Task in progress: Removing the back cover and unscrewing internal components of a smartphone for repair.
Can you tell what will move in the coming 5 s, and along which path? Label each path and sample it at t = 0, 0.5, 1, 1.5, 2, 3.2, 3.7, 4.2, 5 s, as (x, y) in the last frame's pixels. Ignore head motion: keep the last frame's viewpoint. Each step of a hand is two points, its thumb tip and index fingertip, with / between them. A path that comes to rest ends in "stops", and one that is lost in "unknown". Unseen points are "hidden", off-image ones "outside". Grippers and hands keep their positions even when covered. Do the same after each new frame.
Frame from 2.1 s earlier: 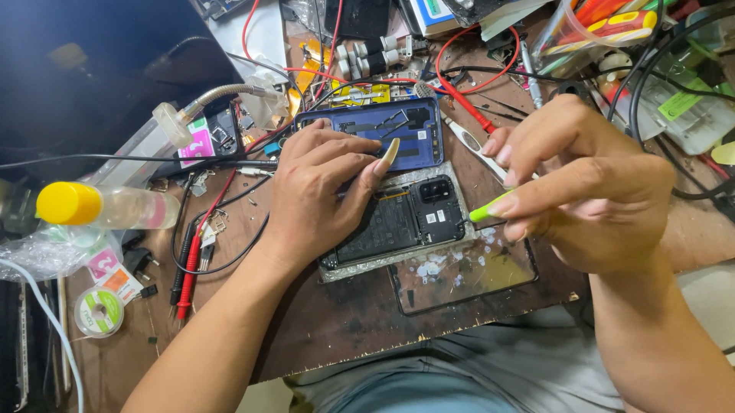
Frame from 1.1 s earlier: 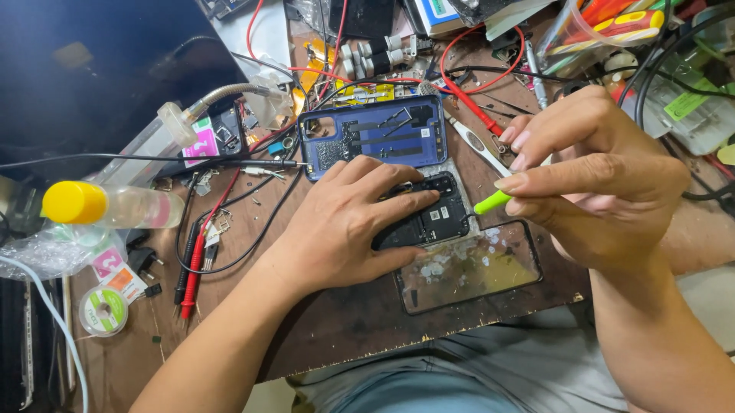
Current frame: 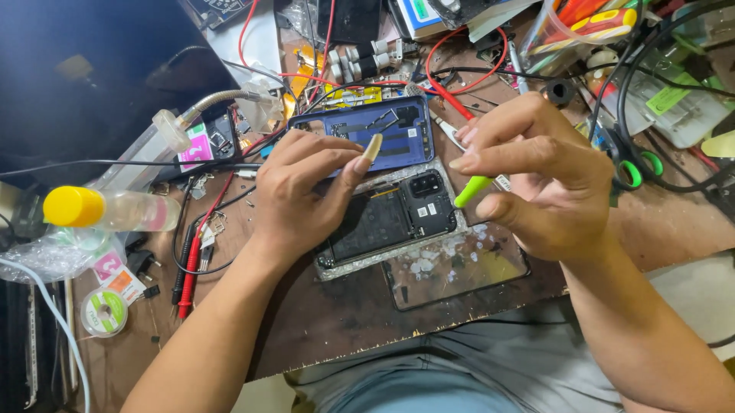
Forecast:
green precision screwdriver: (475, 186) (474, 184) (472, 185) (474, 195) (472, 180) (481, 171) (493, 117) (458, 136) (520, 172)
left hand: (363, 156)/(364, 166) (368, 158)/(366, 172) (376, 164)/(368, 172) (381, 167)/(371, 172) (381, 167)/(371, 173) (382, 167)/(373, 173) (375, 172)/(387, 158) (376, 174)/(396, 150) (353, 152)/(370, 132)
right hand: (486, 206)/(469, 166) (474, 184)/(461, 166) (489, 203)/(459, 166) (480, 208)/(466, 180) (488, 169)/(461, 149) (462, 192)/(482, 127) (493, 109)/(548, 93) (455, 135)/(497, 126) (514, 158)/(594, 126)

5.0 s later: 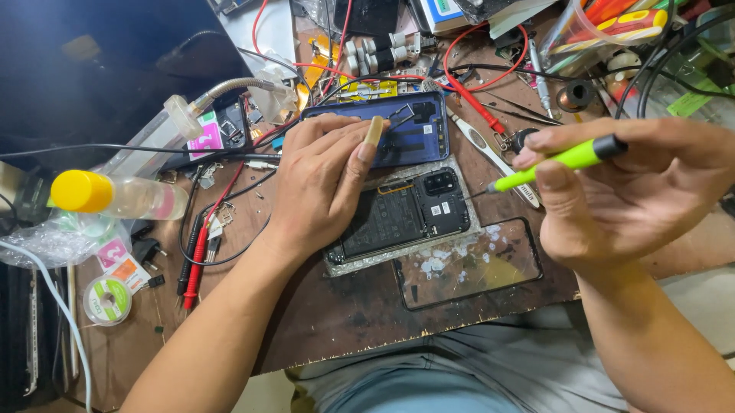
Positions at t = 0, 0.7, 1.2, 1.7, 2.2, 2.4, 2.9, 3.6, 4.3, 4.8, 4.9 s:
green precision screwdriver: (542, 172) (514, 169) stops
left hand: (368, 146)/(385, 126) (383, 147)/(383, 142) stops
right hand: (536, 158)/(623, 128) (503, 160)/(566, 141) (501, 159)/(560, 132) (504, 155)/(581, 130) (503, 153)/(583, 133) (500, 156)/(574, 132) (505, 155)/(580, 135) (508, 150)/(585, 133) (508, 152)/(589, 132) (506, 153)/(580, 133) (503, 156)/(576, 132)

